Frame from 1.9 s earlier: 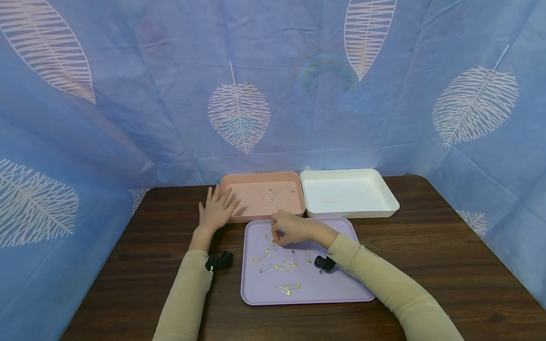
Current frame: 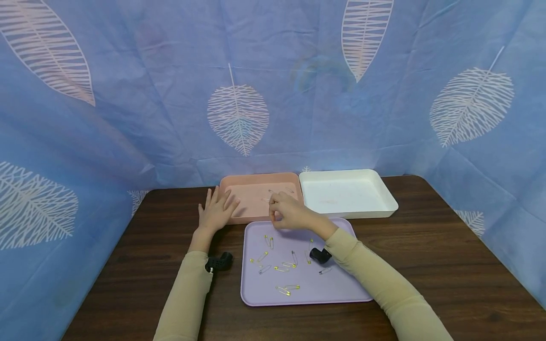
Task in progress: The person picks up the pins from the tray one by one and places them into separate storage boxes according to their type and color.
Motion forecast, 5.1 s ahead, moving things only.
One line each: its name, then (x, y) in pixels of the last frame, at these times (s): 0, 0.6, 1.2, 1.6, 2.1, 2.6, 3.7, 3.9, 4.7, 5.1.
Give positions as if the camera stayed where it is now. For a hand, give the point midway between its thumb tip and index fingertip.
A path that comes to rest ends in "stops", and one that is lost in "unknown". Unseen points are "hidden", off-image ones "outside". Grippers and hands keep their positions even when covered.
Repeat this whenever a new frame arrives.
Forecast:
silver safety pin: (274, 228) (270, 216) hidden hidden hidden hidden hidden hidden (267, 190) (267, 190)
right hand: (281, 223) (278, 212) (274, 203) (272, 197) (270, 191) (268, 188) (267, 189) (269, 191) (275, 201) (280, 208)

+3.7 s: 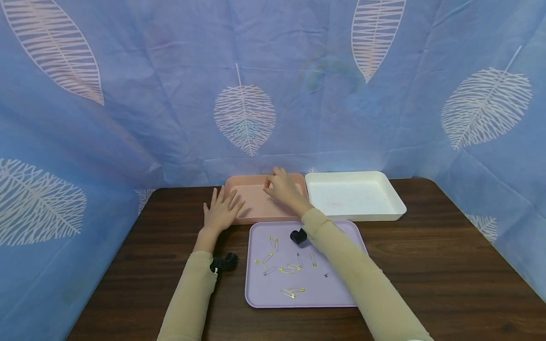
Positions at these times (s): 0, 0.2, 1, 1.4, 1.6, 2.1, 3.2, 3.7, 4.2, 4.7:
right hand: (273, 190) (275, 191) (281, 202) (286, 209) (292, 213) (300, 221) (305, 248) (306, 256) (309, 255) (312, 256)

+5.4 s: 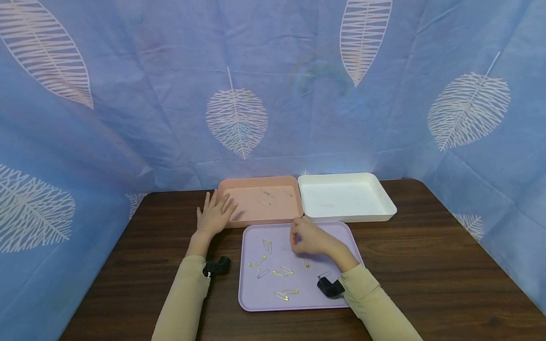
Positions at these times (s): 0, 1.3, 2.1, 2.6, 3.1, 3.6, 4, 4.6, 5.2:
silver safety pin: (289, 251) (286, 220) (283, 202) stops
right hand: (302, 248) (297, 214) (293, 198) (294, 195) (295, 194) (293, 195) (292, 198) (288, 208) (281, 228)

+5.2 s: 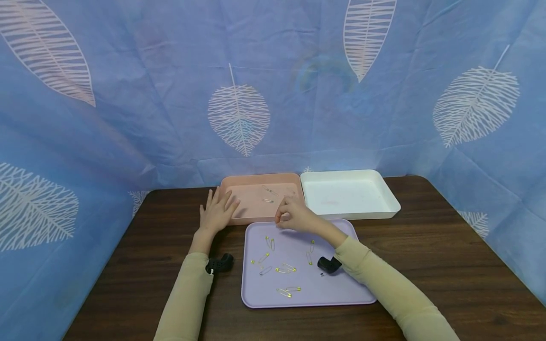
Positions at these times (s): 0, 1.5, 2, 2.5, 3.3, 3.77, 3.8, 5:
silver safety pin: (265, 271) (265, 271) (264, 270) (267, 266) (269, 254) (267, 240) (267, 238) (260, 206)
right hand: (283, 226) (277, 269) (278, 268) (281, 265) (279, 247) (276, 231) (276, 230) (271, 201)

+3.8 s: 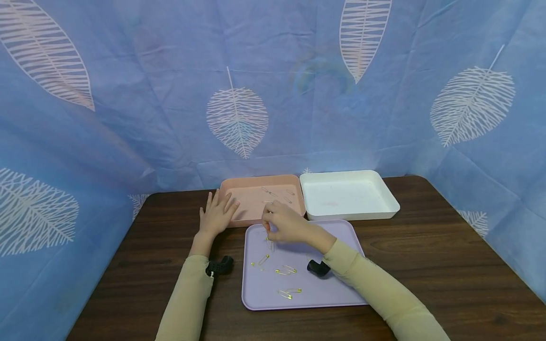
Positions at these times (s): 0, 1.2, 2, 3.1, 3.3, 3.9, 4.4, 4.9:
silver safety pin: (266, 240) (259, 207) (256, 191) stops
right hand: (275, 232) (271, 202) (268, 191) (267, 188) (268, 188) (274, 188) (284, 192) (297, 199)

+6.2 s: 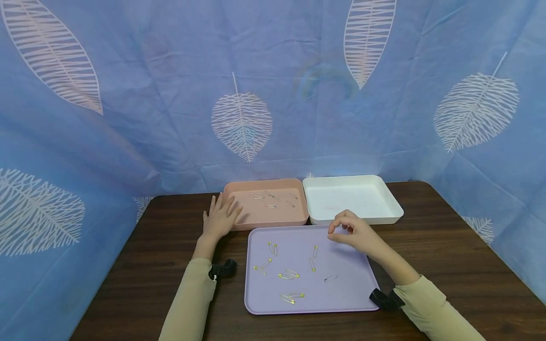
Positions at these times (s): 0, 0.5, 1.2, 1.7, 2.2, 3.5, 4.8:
silver safety pin: (331, 278) (331, 278) (331, 278) (331, 279) (331, 277) (328, 262) (295, 215)
right hand: (335, 235) (339, 253) (339, 272) (343, 276) (345, 278) (341, 262) (305, 217)

